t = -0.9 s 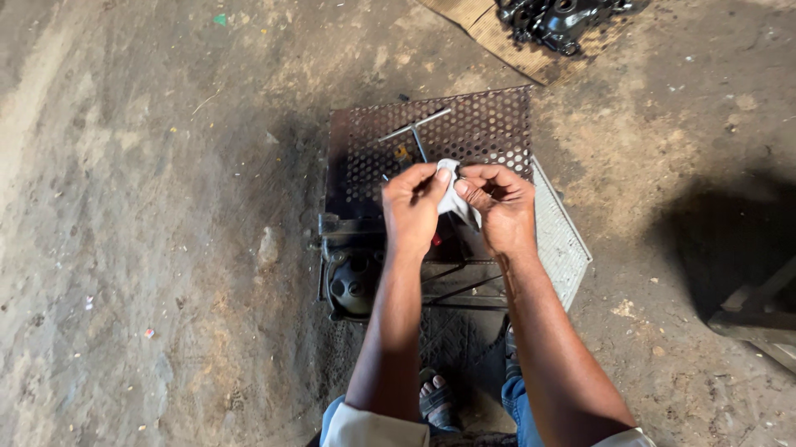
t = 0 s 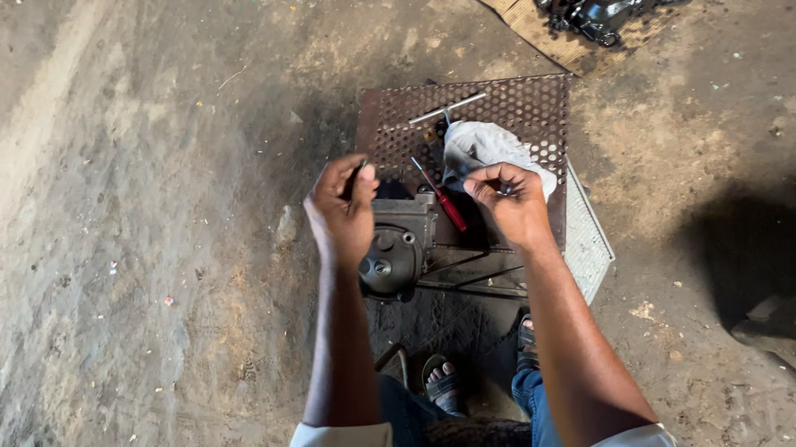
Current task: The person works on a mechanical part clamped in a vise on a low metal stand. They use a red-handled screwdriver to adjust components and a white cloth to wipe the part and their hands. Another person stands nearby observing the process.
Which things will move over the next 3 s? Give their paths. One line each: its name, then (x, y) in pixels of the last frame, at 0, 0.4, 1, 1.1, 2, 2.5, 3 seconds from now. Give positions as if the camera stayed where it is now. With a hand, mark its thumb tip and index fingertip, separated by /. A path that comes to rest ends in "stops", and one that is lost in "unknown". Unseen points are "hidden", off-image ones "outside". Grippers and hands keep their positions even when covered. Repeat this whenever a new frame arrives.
flat yellow metal blade: (433, 139) (433, 139) (433, 139) (433, 139) (449, 154) (427, 203) (428, 197)
small dark metal pin: (361, 166) (389, 206) (400, 209) (398, 210) (411, 216) (420, 211) (420, 205)
left hand: (368, 172)/(368, 159) (392, 211)/(386, 203) (401, 213)/(394, 206) (402, 212)/(395, 203) (422, 218)/(411, 208) (426, 218)/(417, 205) (420, 211)/(415, 200)
right hand: (468, 188)/(470, 183) (472, 221)/(473, 199) (476, 201)/(477, 181) (469, 206)/(474, 189) (493, 197)/(498, 184) (458, 248)/(460, 224) (450, 247)/(457, 223)

